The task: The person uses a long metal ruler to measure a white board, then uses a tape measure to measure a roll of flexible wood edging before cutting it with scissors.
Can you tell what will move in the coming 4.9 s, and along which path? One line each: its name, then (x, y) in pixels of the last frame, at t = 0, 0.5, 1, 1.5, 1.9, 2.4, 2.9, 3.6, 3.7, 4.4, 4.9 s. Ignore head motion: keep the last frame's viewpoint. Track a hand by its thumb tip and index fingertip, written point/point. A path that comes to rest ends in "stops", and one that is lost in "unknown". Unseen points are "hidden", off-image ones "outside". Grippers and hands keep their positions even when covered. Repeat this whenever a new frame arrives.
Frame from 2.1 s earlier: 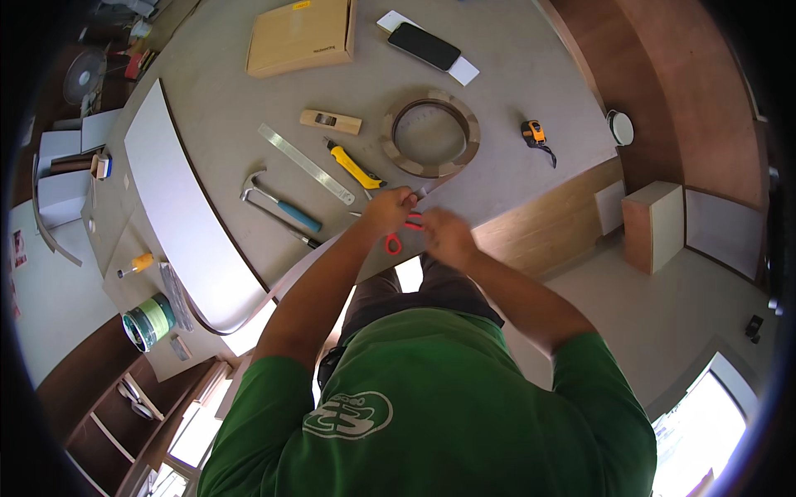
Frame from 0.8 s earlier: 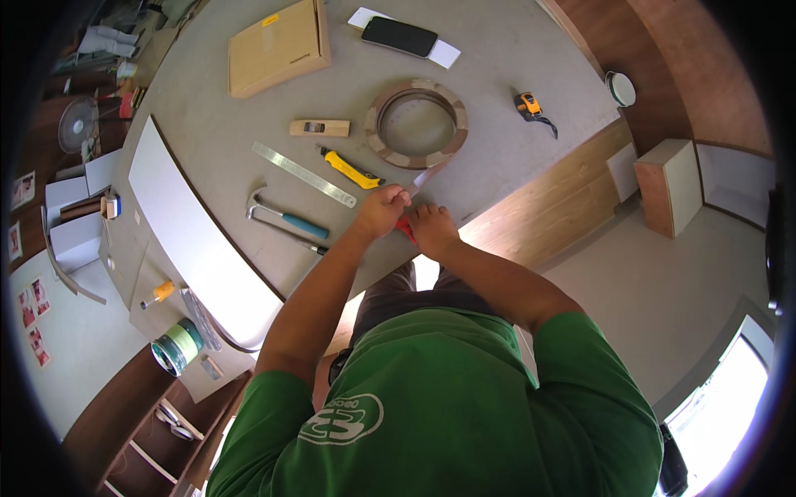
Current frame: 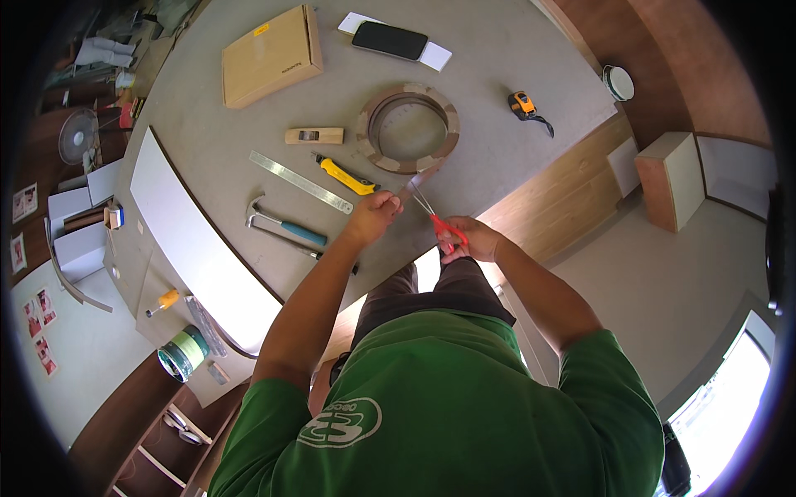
red-handled scissors: (438, 221) (425, 210) (420, 211) (420, 211) (417, 215) (417, 212) (416, 213) (414, 211) (414, 212) (413, 212) (418, 218)
right hand: (440, 231)/(443, 238) (427, 219)/(433, 226) (422, 220)/(429, 228) (420, 222)/(426, 229) (419, 227)/(422, 232) (420, 224)/(423, 229) (417, 224)/(422, 230) (415, 224)/(421, 229) (414, 224)/(421, 229) (414, 228)/(424, 230) (423, 235)/(435, 234)

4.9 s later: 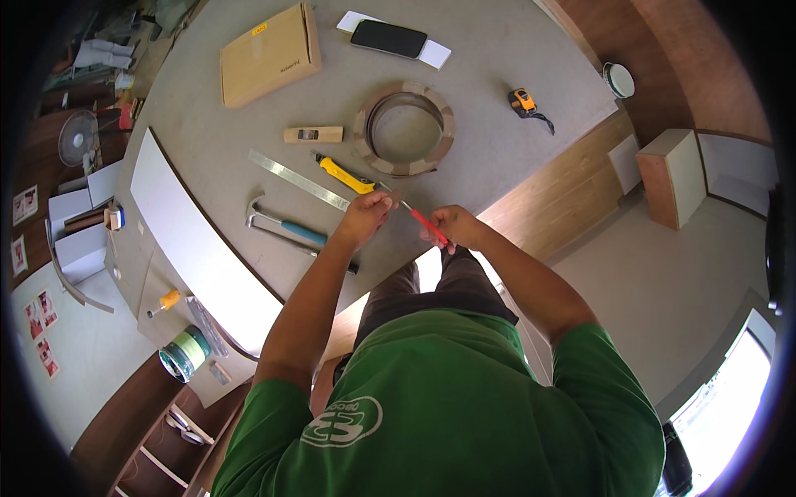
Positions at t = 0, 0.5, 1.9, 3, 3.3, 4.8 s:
red-handled scissors: (418, 216) (490, 179) (491, 159) stops
roll of brown wood edging: (404, 129) (404, 129) (410, 145) (417, 152) (414, 153) (411, 157)
curled strip of brown wood edging: (394, 199) (377, 203) (371, 217) (372, 219) stops
left hand: (390, 200)/(396, 207) (380, 210)/(384, 213) (379, 225)/(377, 225) (380, 226)/(379, 226) (381, 227)/(380, 228) (386, 230)/(383, 229)
right hand: (424, 233)/(435, 232) (508, 193)/(509, 175) (436, 193)/(422, 179) (428, 192)/(422, 183) (421, 192)/(420, 185) (433, 154)/(430, 146)

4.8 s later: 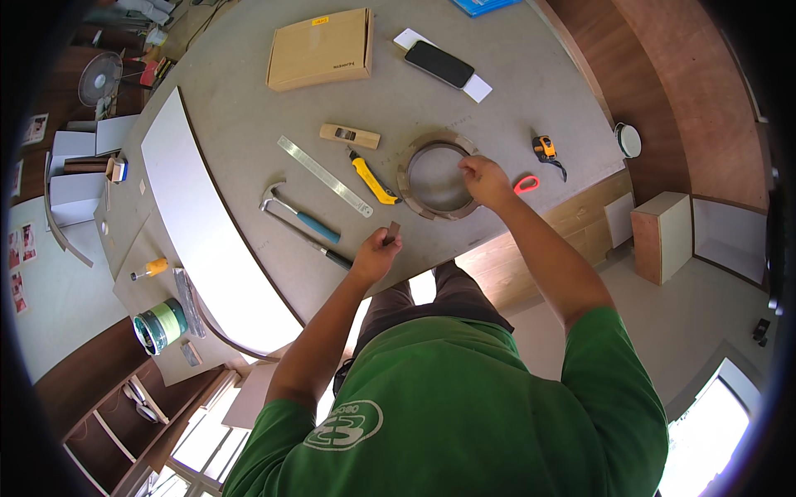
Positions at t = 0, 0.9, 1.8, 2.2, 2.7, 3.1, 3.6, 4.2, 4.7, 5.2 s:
roll of brown wood edging: (439, 178) (441, 175) (442, 175) (467, 151) (548, 84) stops
curled strip of brown wood edging: (392, 232) (394, 235) (392, 238) (391, 237) (370, 242) (275, 316) (285, 263) stops
black smartphone: (439, 63) (439, 63) (439, 63) (439, 63) (439, 63) (439, 63) (440, 69) (446, 93) (436, 90) (351, 55)
small white board with wood-grain back: (443, 66) (443, 66) (443, 66) (443, 66) (443, 66) (443, 66) (442, 70) (453, 95) (452, 105) (452, 105)
left hand: (399, 241)/(396, 240) (401, 247)/(398, 245) (400, 248)/(397, 247) (398, 244)/(395, 250) (378, 248)/(376, 252) (355, 260)/(353, 261) (318, 284)/(316, 285) (329, 277)/(326, 279) (332, 285)/(328, 285) (335, 291)/(332, 289)
right hand: (458, 179)/(456, 171) (448, 213)/(442, 205) (444, 221)/(440, 209) (471, 202)/(469, 189) (539, 113)/(541, 99) (490, 106)/(498, 78) (470, 107)/(482, 89) (470, 144)/(488, 122) (448, 121)/(458, 83) (368, 74)/(365, 28)

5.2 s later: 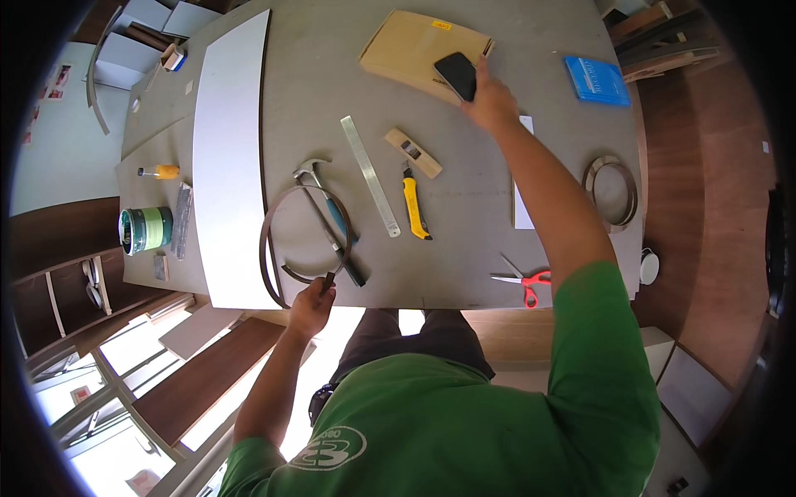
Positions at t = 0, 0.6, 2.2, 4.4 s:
curled strip of brown wood edging: (302, 240) (310, 240) (135, 302) (276, 176)
yellow utility knife: (414, 205) (404, 197) (351, 190) (562, 129)
long metal ruler: (371, 175) (371, 175) (348, 161) (336, 106)
claw hammer with teal handle: (328, 201) (328, 201) (324, 189) (558, 120)
long metal file with black handle: (336, 242) (336, 242) (313, 216) (561, 180)
left hand: (332, 290)/(329, 286) (330, 271)/(321, 269) (48, 353)/(53, 342) (315, 168)/(314, 177)
right hand: (465, 104)/(486, 59) (404, 233)/(418, 198) (351, 231)/(375, 194) (562, 155)/(570, 132)

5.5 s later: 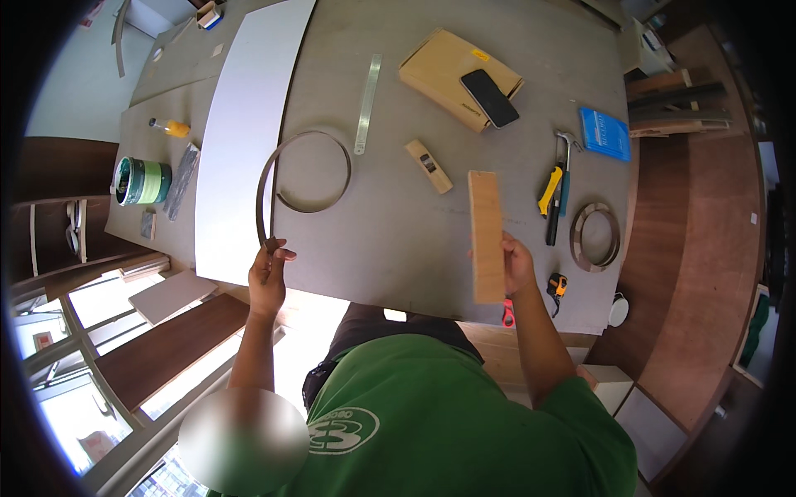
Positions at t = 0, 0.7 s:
curled strip of brown wood edging: (302, 180) (252, 209)
small white board with wood-grain back: (486, 237) (437, 251)
left hand: (277, 249)/(282, 242) (206, 237)/(221, 217)
right hand: (502, 243)/(485, 227) (354, 252)/(352, 226)

